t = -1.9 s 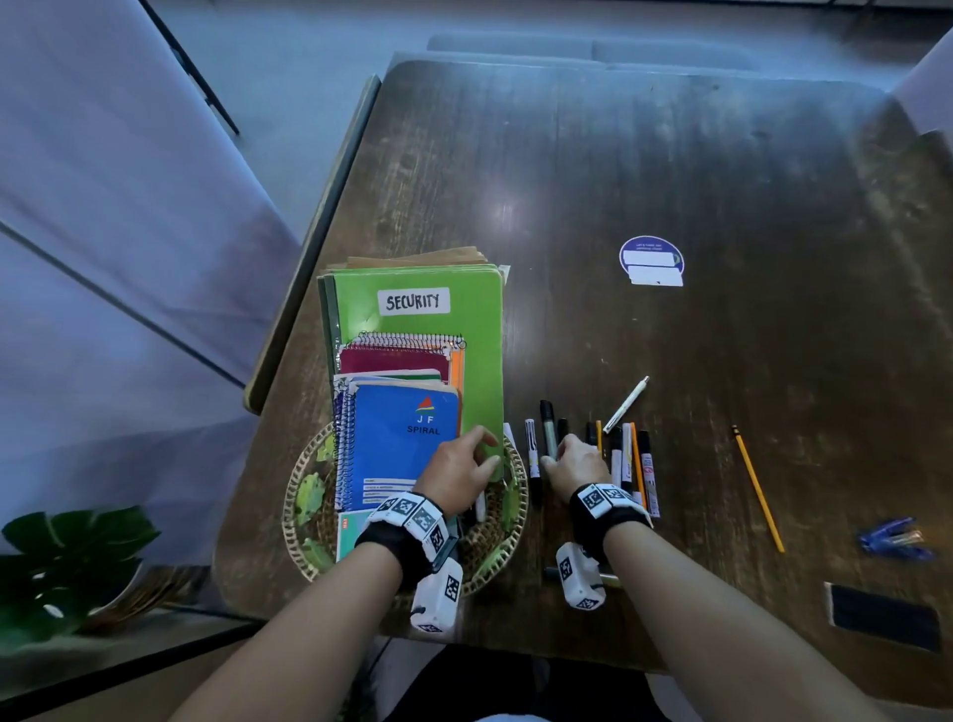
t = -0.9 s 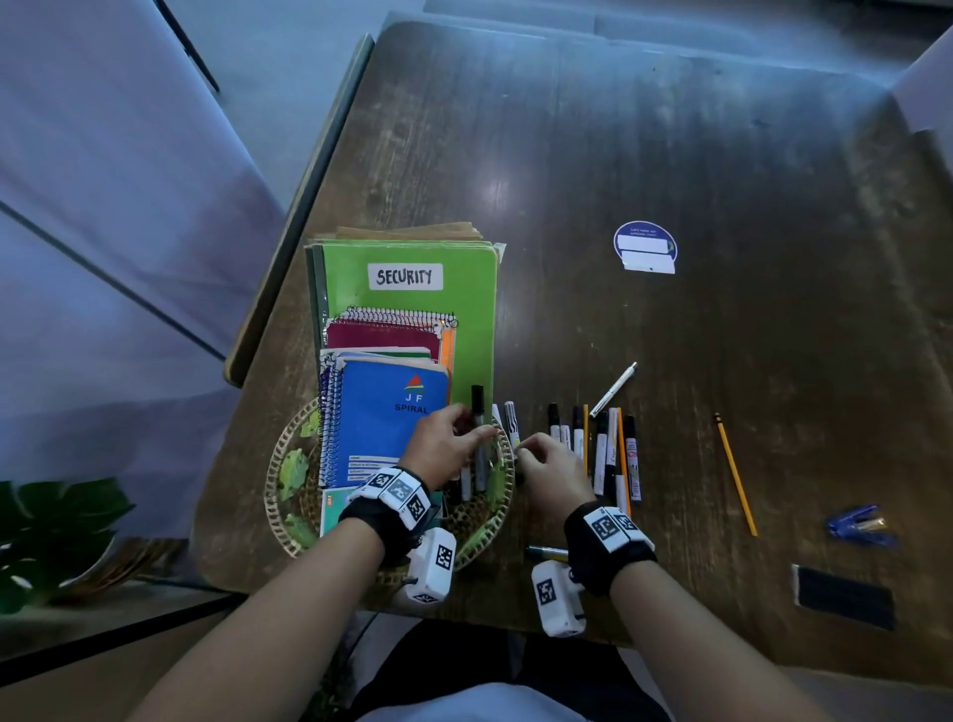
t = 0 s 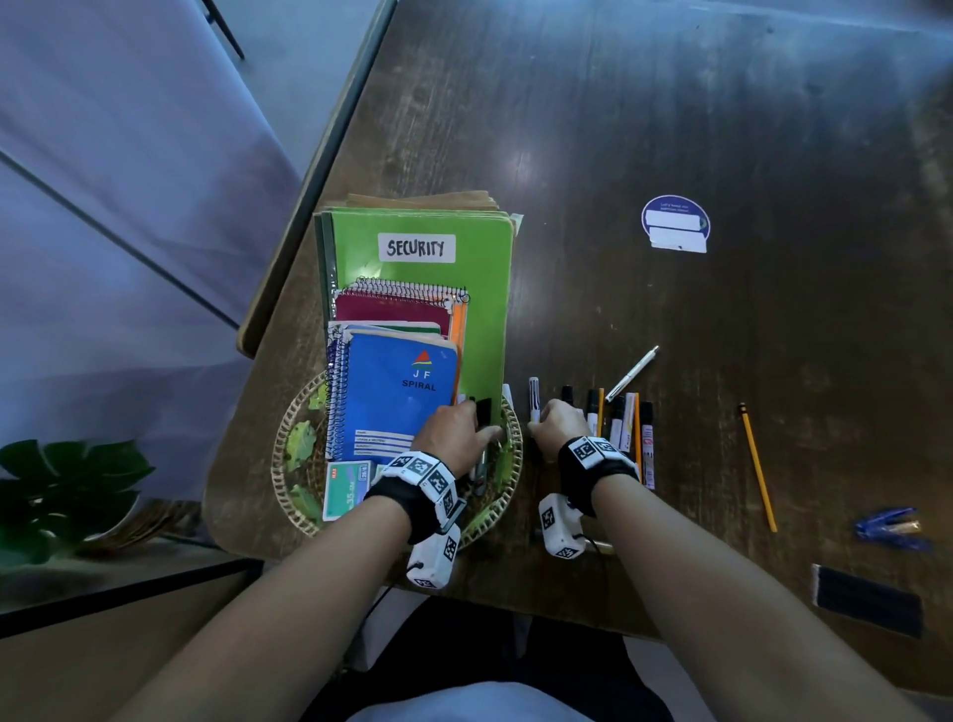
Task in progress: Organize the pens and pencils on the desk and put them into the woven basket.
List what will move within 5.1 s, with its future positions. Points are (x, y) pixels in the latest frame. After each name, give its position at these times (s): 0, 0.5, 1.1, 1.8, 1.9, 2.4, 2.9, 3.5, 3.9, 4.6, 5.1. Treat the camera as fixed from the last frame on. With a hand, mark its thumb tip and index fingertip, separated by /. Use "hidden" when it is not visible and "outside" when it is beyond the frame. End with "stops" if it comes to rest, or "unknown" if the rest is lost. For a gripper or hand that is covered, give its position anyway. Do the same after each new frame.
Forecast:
white marker with black print: (535, 412) (526, 412) (463, 430) (462, 422) hidden hidden hidden hidden hidden hidden hidden
white marker with black cap: (508, 397) (508, 397) (508, 397) (523, 407) (528, 404) (496, 400) (480, 435) hidden hidden hidden hidden
white marker with black cap: (567, 397) (567, 397) (567, 397) (567, 397) (567, 397) (567, 397) (567, 397) (565, 421) (536, 419) (484, 438) (486, 423)
left hand: (500, 424)/(472, 429) (512, 398)/(504, 414) (463, 431)/(454, 422) (472, 425)/(454, 431) (479, 415)/(464, 420) (501, 390)/(494, 399) (482, 424)/(470, 427) (483, 425)/(466, 433) (515, 401)/(506, 413) (494, 421)/(484, 401) (494, 431)/(476, 424)
right hand: (534, 422)/(541, 423) (522, 417)/(528, 416) (536, 410)/(534, 413) (522, 419)/(532, 425) (524, 410)/(536, 416) (490, 416)/(497, 421) (581, 434)/(583, 439) (557, 435)/(569, 432) (530, 427)/(535, 433) (568, 432)/(564, 437) (569, 447)/(583, 440)

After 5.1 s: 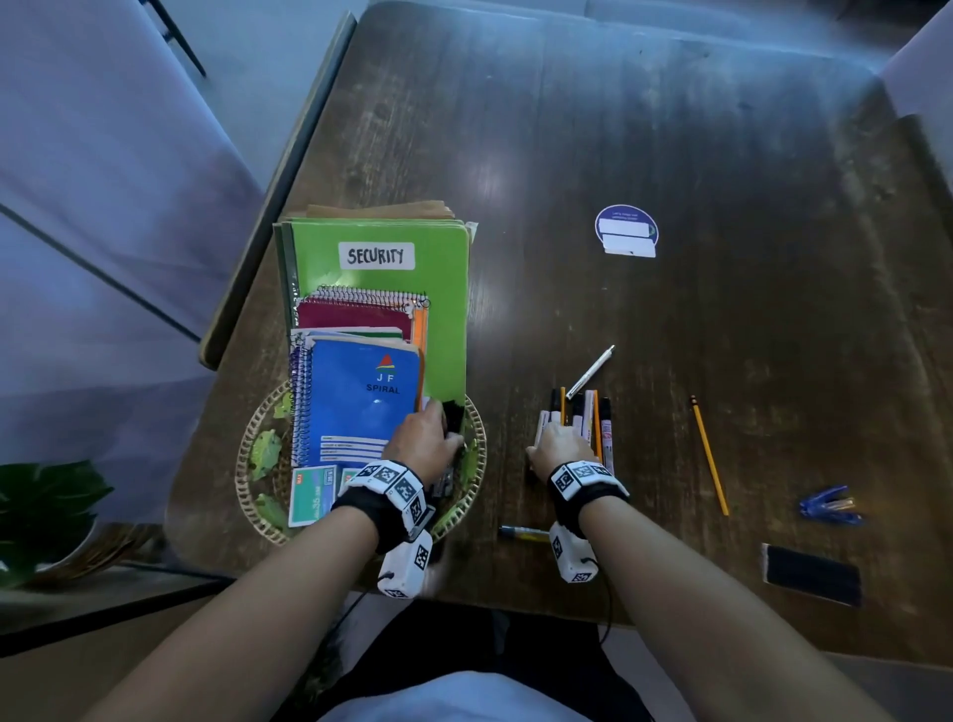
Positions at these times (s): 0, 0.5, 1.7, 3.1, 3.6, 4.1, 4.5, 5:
white marker with black cap: (541, 436) (534, 427) (450, 441) hidden hidden hidden hidden hidden
white marker with black cap: (555, 408) (555, 408) (551, 432) (429, 427) (428, 438) hidden hidden hidden
slim white pen: (590, 372) (590, 372) (590, 372) (590, 372) (590, 372) (590, 372) (592, 369) (562, 367)
left hand: (458, 431)/(441, 425) (496, 407)/(486, 420) (459, 437)/(432, 428) (437, 420)/(422, 424) (433, 428)/(412, 433) (475, 414)/(456, 419) (503, 411)/(492, 417) (518, 401)/(511, 411)
right hand: (532, 444)/(547, 437) (527, 429)/(533, 431) (547, 434)/(556, 431) (485, 441)/(481, 447) (553, 451)/(551, 455) (591, 403)/(597, 416) (581, 366)/(593, 381) (561, 367)/(562, 375)

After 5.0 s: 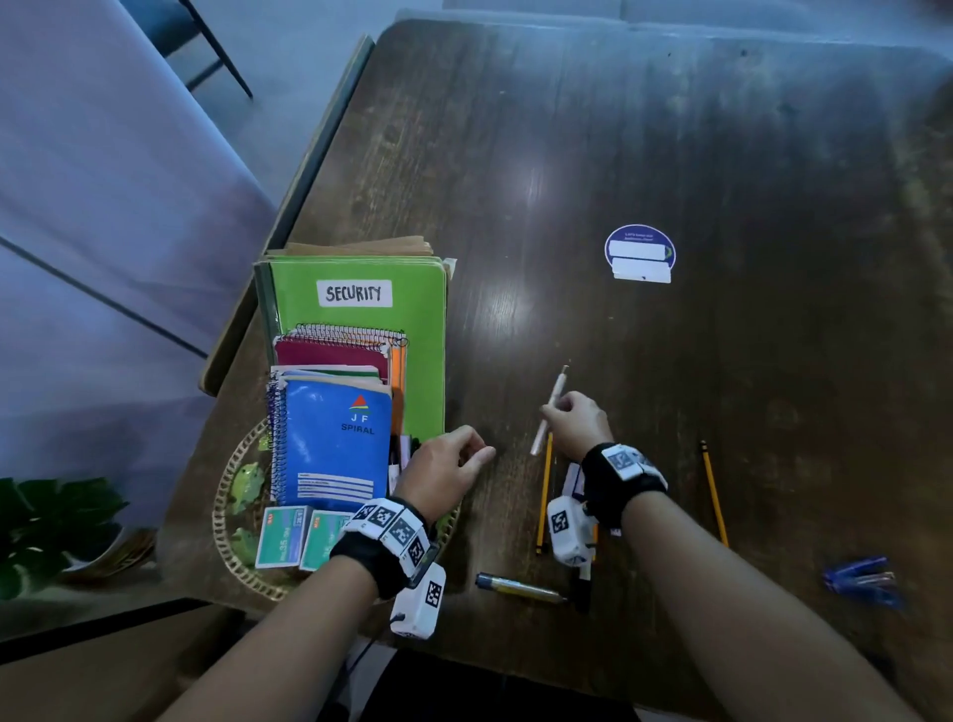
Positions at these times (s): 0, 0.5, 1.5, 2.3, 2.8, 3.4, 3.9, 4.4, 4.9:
slim white pen: (549, 408) (445, 448) hidden hidden hidden hidden hidden hidden hidden
marker with purple label: (575, 517) (575, 517) (575, 517) (659, 507) (551, 509) (371, 512) (344, 527) hidden hidden
left hand: (492, 448)/(485, 458) (459, 434)/(450, 446) (442, 457)/(419, 465) (568, 480)/(561, 472) (538, 464)/(525, 468) (421, 461)/(407, 466) (411, 473)/(397, 472) (445, 472)/(435, 478) (439, 471)/(433, 481)
right hand: (548, 408)/(551, 416) (460, 461)/(469, 461) (595, 517)/(596, 523) (629, 497)/(633, 496) (534, 485)/(534, 482) (491, 503)/(488, 506) (497, 519)/(494, 522) (559, 499)/(566, 505) (559, 497)/(567, 504)

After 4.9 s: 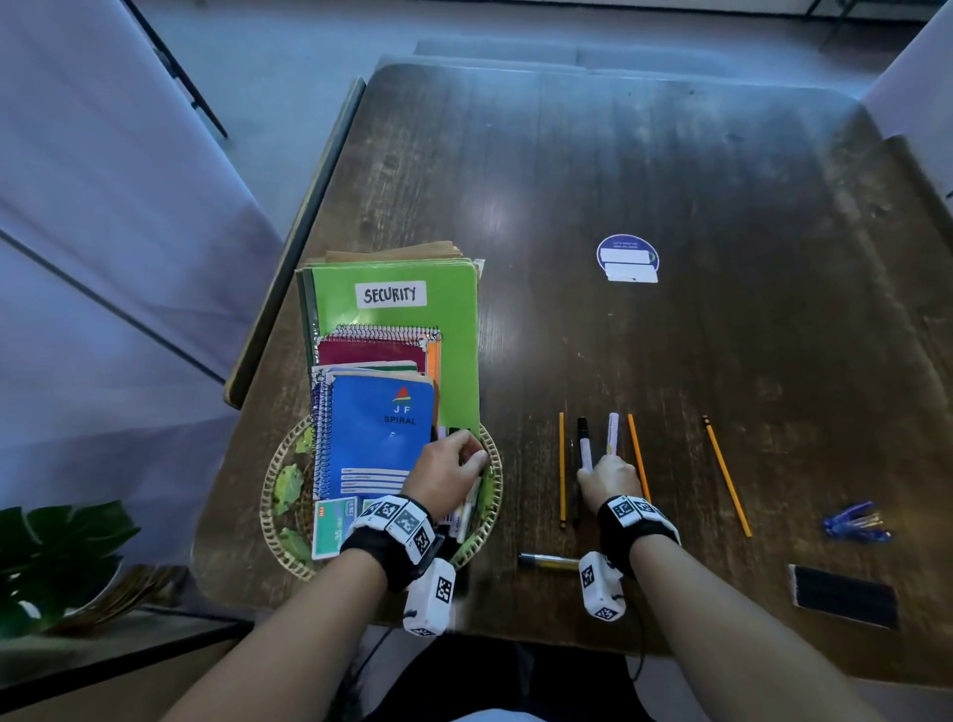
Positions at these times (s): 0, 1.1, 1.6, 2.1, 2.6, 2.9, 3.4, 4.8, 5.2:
white marker with black cap: (585, 450) (445, 462) (442, 475) hidden hidden hidden hidden hidden hidden
white marker with black cap: (612, 438) (612, 438) (605, 429) (549, 434) (468, 454) (460, 460) (466, 464) hidden hidden
white marker with black cap: (622, 516) (622, 516) (622, 516) (622, 516) (622, 516) (622, 516) (622, 528) (478, 442) (471, 461)
left hand: (484, 450)/(479, 460) (447, 455)/(435, 460) (447, 467)/(432, 466) (453, 463)/(434, 462) (478, 435)/(466, 447) (470, 442)/(453, 450) (480, 454)/(456, 454) (482, 452)/(474, 449) (484, 462)/(462, 464)
right hand: (588, 473)/(595, 480) (551, 440)/(555, 440) (600, 448)/(615, 439) (546, 430)/(553, 425) (467, 461)/(471, 454) (481, 459)/(488, 447) (609, 479)/(624, 469) (475, 436)/(483, 437) (530, 451)/(530, 458)

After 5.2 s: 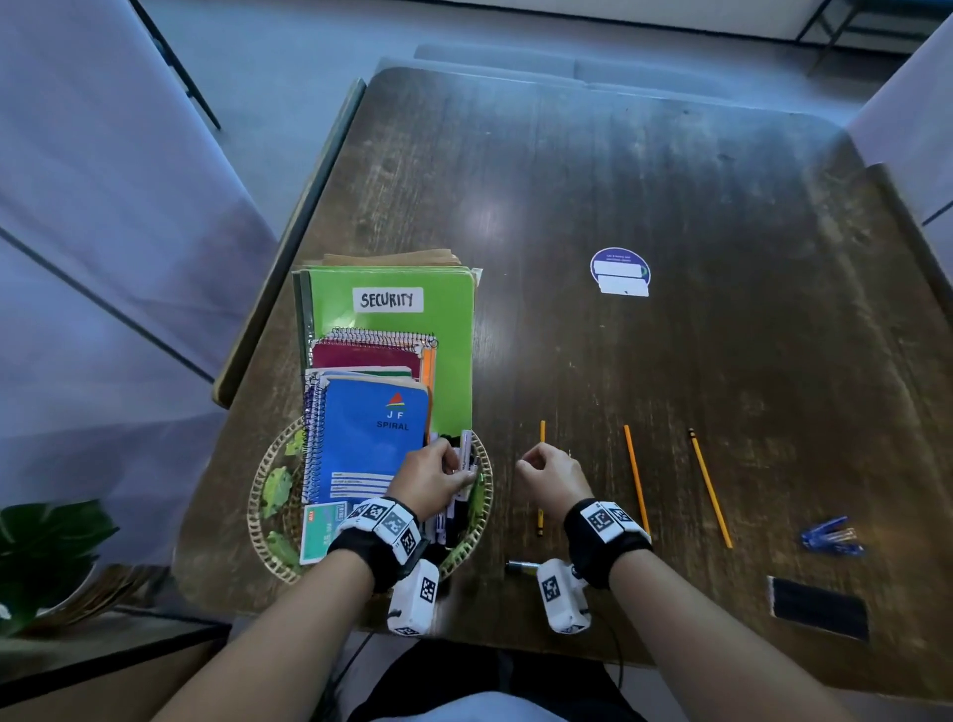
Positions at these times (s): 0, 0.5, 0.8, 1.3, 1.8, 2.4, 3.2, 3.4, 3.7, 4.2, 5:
yellow and silver pen with blue cap: (532, 569) (532, 569) (534, 568) (533, 560) (489, 483) (449, 485) hidden hidden hidden (443, 492) hidden
thin black pen: (569, 485) (569, 485) (569, 485) (569, 485) hidden hidden (575, 484) (558, 495) (483, 484) (433, 488) hidden
left hand: (476, 470)/(454, 471) (468, 466)/(452, 469) (461, 466)/(451, 471) (476, 478)/(468, 486) (496, 494)/(493, 477) (458, 478)/(444, 459) (473, 480)/(461, 485) (476, 477)/(473, 486) (481, 470)/(473, 479) (436, 476)/(424, 477) (444, 461)/(434, 473)
right hand: (521, 460)/(521, 467) (558, 505)/(561, 507) (519, 556)/(537, 542) (525, 560)/(531, 540) (490, 469)/(494, 466) (497, 467)/(501, 470) (572, 492)/(578, 494) (552, 478)/(556, 484) (475, 484)/(478, 490) (528, 462)/(526, 469) (629, 493)/(638, 484)

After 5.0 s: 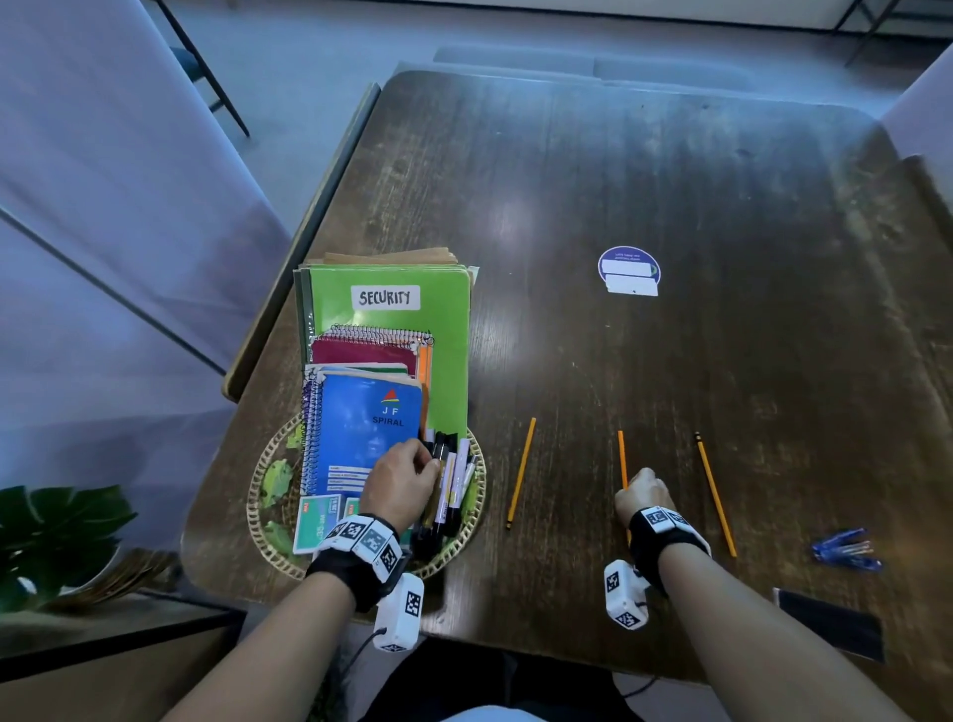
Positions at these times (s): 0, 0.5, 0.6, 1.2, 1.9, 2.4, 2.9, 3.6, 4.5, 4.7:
orange pencil: (624, 470) (511, 446) (477, 456) (425, 489) (425, 495) (425, 495) (425, 495) hidden hidden hidden
yellow pencil: (521, 472) (521, 472) (521, 472) (521, 472) (523, 456) (481, 447) (447, 465) hidden hidden hidden
yellow pencil with eraser: (716, 494) (716, 494) (716, 494) (716, 494) (716, 494) (716, 494) (716, 494) (711, 473) (489, 476) (461, 479)
left hand: (436, 457)/(426, 468) (464, 444)/(458, 460) (465, 443)/(460, 455) (437, 468)/(425, 462) (456, 452)/(447, 456) (485, 438)/(478, 446) (452, 452)/(442, 453) (492, 441)/(489, 433) (493, 437)/(478, 456) (467, 438)/(462, 455)
right hand: (628, 496)/(639, 487) (516, 454)/(517, 453) (479, 458)/(482, 459) (520, 461)/(521, 465) (519, 468)/(523, 476) (479, 462)/(482, 469) (552, 460)/(550, 474) (694, 490)/(714, 476) (491, 464)/(497, 468) (480, 472)/(482, 477)

